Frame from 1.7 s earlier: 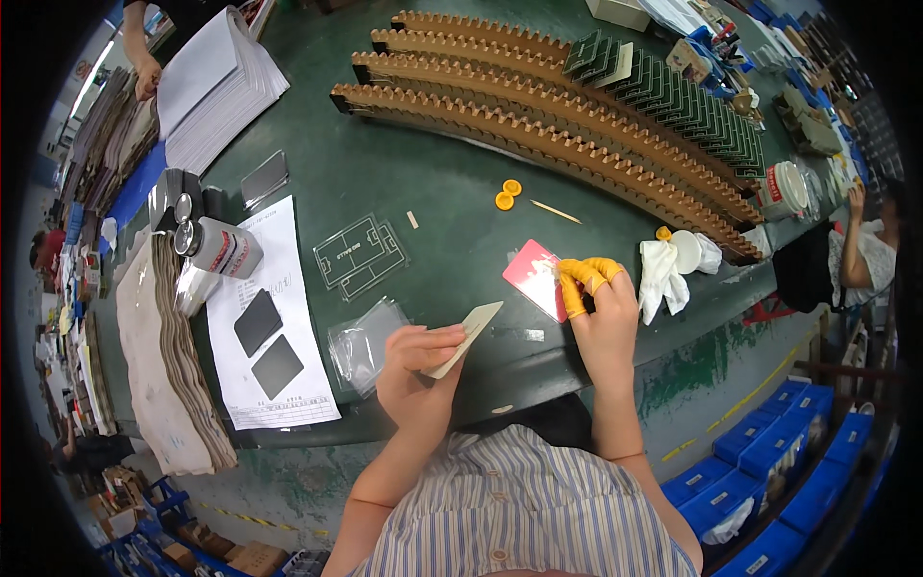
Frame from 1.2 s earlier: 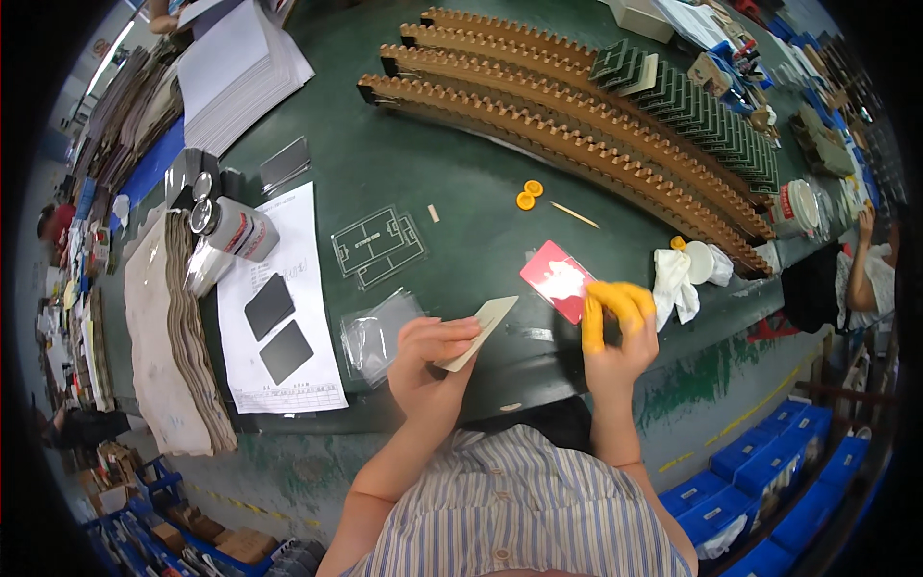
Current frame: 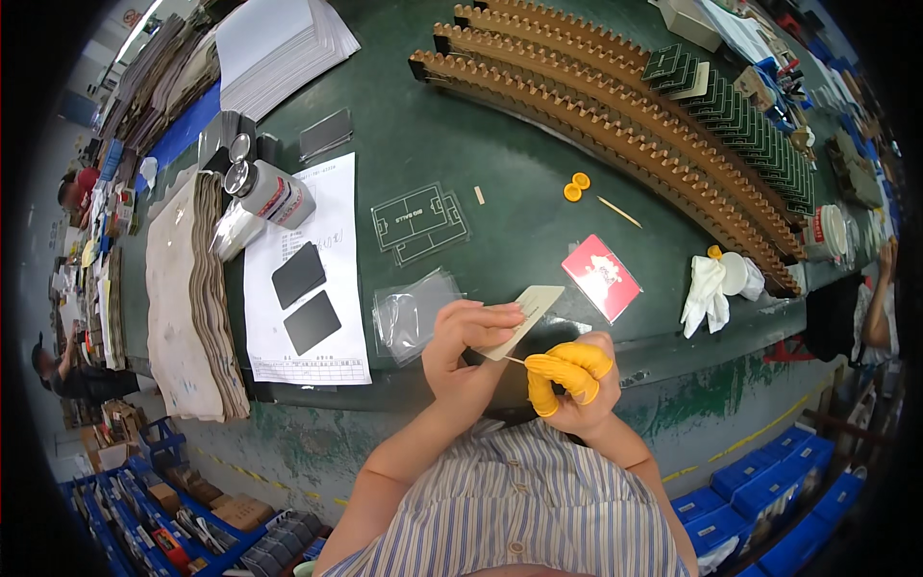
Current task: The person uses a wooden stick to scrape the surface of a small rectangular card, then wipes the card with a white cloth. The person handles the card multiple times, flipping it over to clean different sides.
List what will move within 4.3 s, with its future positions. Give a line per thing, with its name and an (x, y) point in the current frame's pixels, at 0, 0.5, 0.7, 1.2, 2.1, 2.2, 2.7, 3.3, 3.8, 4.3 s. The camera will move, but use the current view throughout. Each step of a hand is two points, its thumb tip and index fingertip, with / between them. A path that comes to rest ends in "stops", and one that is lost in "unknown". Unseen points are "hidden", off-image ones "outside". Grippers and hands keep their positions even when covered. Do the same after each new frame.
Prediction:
thin wooden stick: (521, 362) (520, 362) (520, 362) (523, 357) hidden hidden hidden (677, 259) stops
right hand: (527, 370)/(537, 360) (527, 371)/(535, 361) (527, 372)/(535, 363) (529, 366)/(539, 356) (602, 295)/(622, 264) (597, 295)/(615, 262) unknown

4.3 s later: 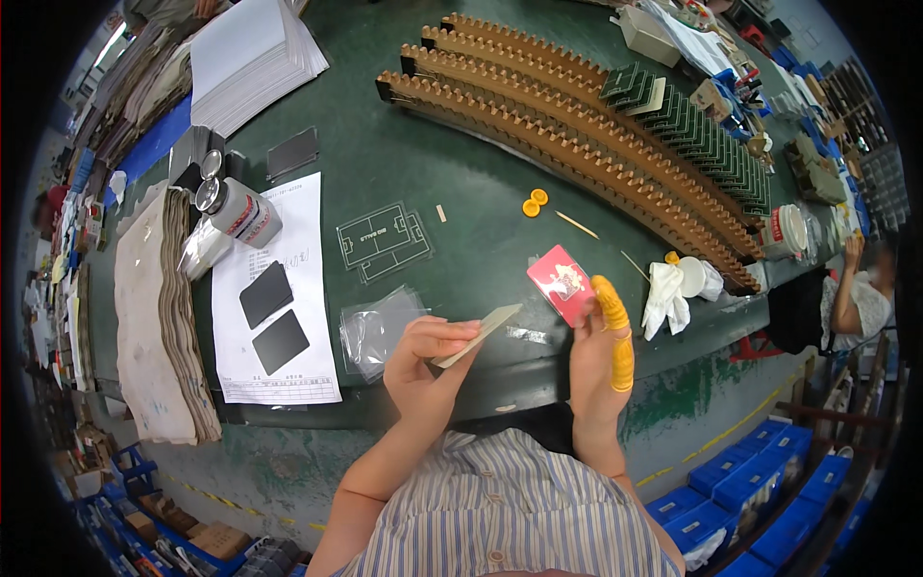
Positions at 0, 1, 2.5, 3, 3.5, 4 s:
right hand: (627, 337)/(601, 289) (476, 417)/(481, 363) (476, 410)/(482, 362) (476, 409)/(481, 363) (550, 330)/(588, 285) (554, 308)/(578, 272)

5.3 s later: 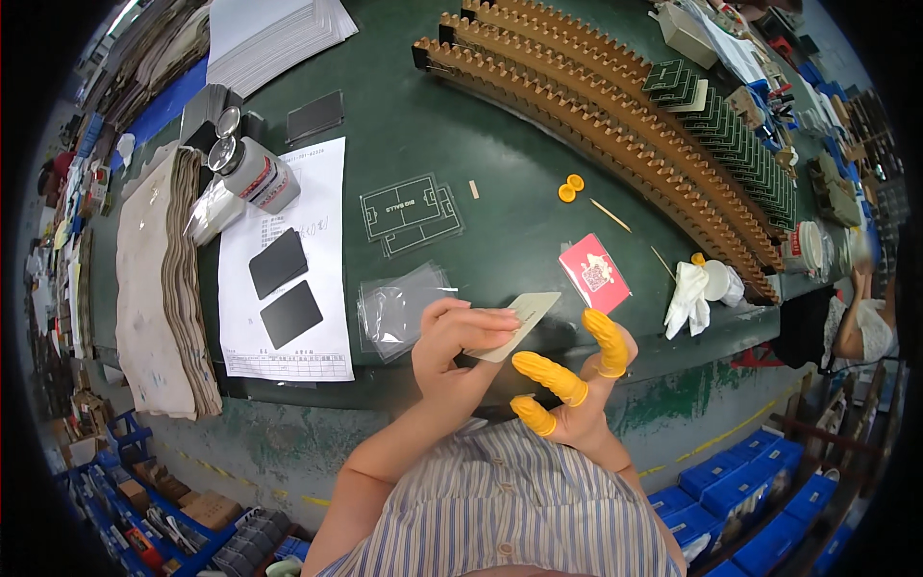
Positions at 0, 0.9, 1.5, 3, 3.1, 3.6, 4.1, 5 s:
right hand: (509, 401)/(520, 357) (510, 392)/(518, 351) (516, 382)/(541, 329) (502, 395)/(514, 351) (504, 392)/(516, 349) (512, 379)/(525, 344) (516, 372)/(527, 338) (520, 372)/(538, 329)

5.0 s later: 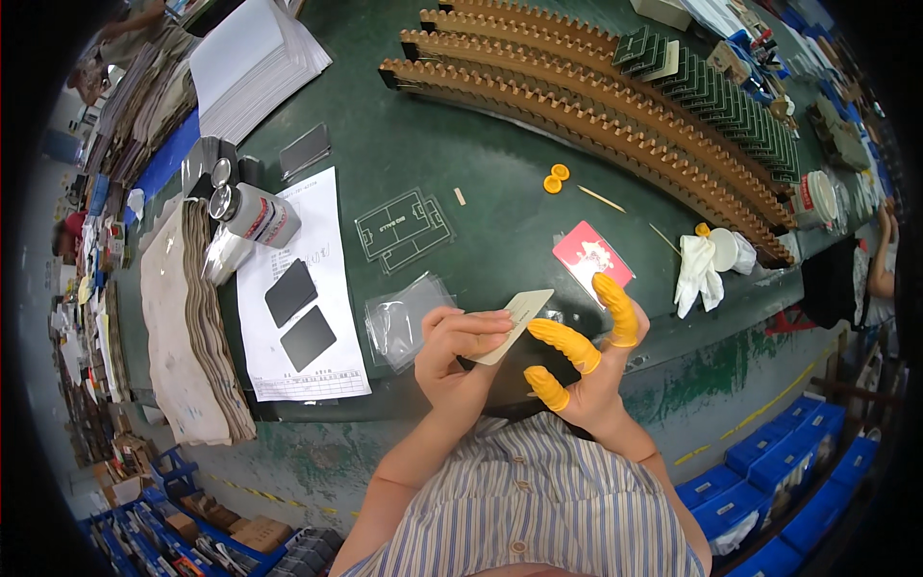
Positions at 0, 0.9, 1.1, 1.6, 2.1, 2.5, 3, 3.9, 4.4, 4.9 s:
beige rectangular card: (512, 325) (516, 336) (517, 336) (518, 338) (524, 340) (523, 338) (521, 337) (527, 324) (531, 327) (537, 329)
left hand: (510, 337)/(497, 344) (514, 344)/(515, 344) (518, 344)/(517, 343) (527, 341)/(524, 338) (532, 345)/(533, 332) (533, 346)/(533, 332) (526, 346)/(526, 337) (522, 339)/(502, 347) (523, 341)/(499, 346) (524, 344)/(507, 354)
right hand: (524, 370)/(538, 326) (526, 381)/(533, 344) (529, 382)/(538, 345) (536, 369)/(546, 341) (546, 365)/(564, 331) (547, 365)/(565, 330) (544, 367)/(563, 329) (554, 367)/(597, 309) (525, 383)/(534, 350) (525, 383)/(517, 367)

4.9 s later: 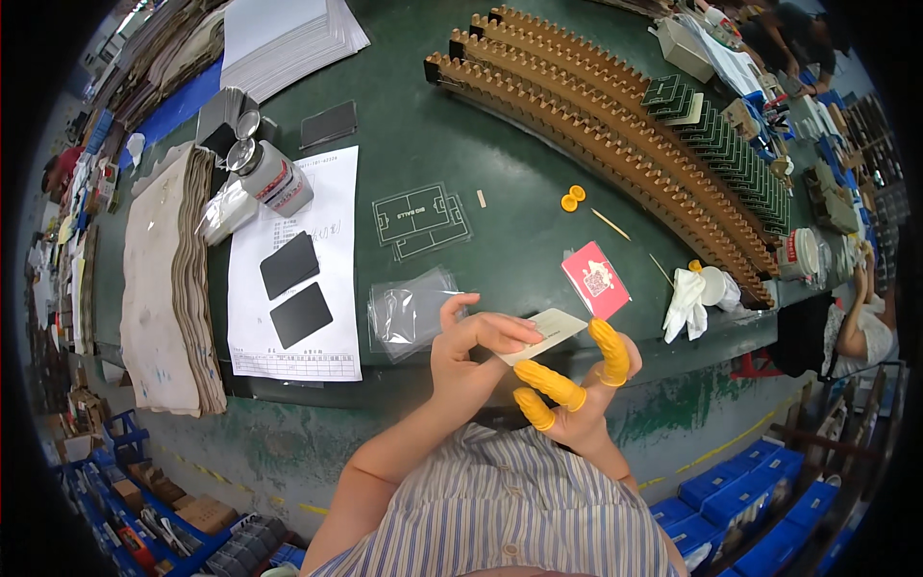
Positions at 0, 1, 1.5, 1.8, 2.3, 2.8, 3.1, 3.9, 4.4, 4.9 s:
right hand: (522, 386)/(520, 369) (534, 381)/(543, 354) (584, 334)/(611, 305) (586, 302)/(611, 273) (583, 302)/(604, 275) (594, 342)/(619, 317) (527, 383)/(538, 356) (535, 368)/(547, 344) (536, 363)/(551, 339) (531, 371)/(540, 344)

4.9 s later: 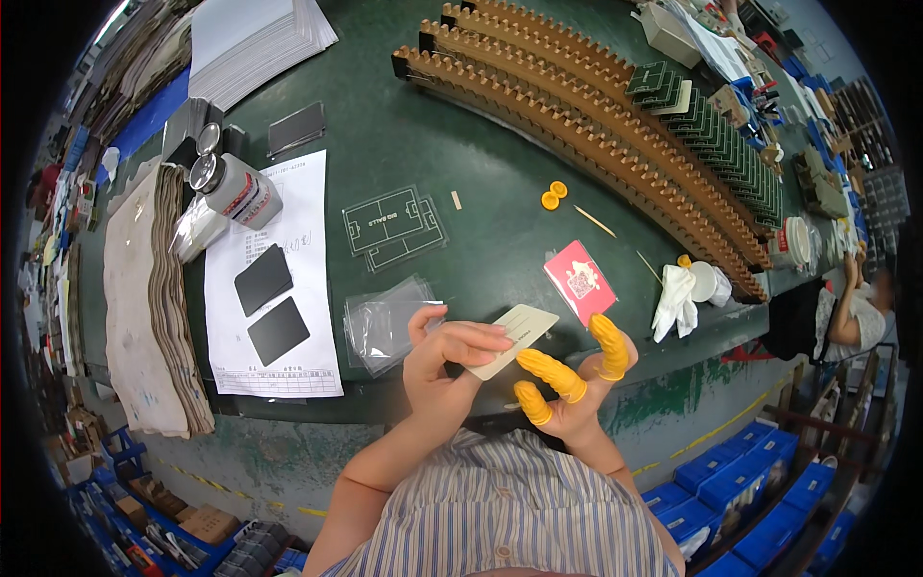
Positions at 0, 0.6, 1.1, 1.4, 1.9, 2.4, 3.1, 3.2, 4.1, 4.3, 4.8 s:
beige rectangular card: (509, 340) (508, 339) (508, 340) (506, 339) (505, 339) (506, 339) (499, 340) (499, 339) (522, 356) stops
left hand: (504, 357)/(484, 365) (502, 356)/(481, 362) (499, 355)/(479, 361) (498, 353)/(479, 361) (495, 352)/(476, 361) (495, 350)/(476, 358) (497, 349)/(468, 357) (497, 349)/(467, 357) (512, 362)/(509, 366) stops
right hand: (515, 380)/(523, 353) (507, 386)/(511, 359) (503, 388)/(515, 356) (518, 371)/(530, 345) (524, 363)/(535, 339) (490, 393)/(494, 369) (540, 350)/(550, 322) (542, 349)/(554, 320) (537, 374)/(567, 344) (537, 376)/(550, 367) (537, 375)/(539, 369)

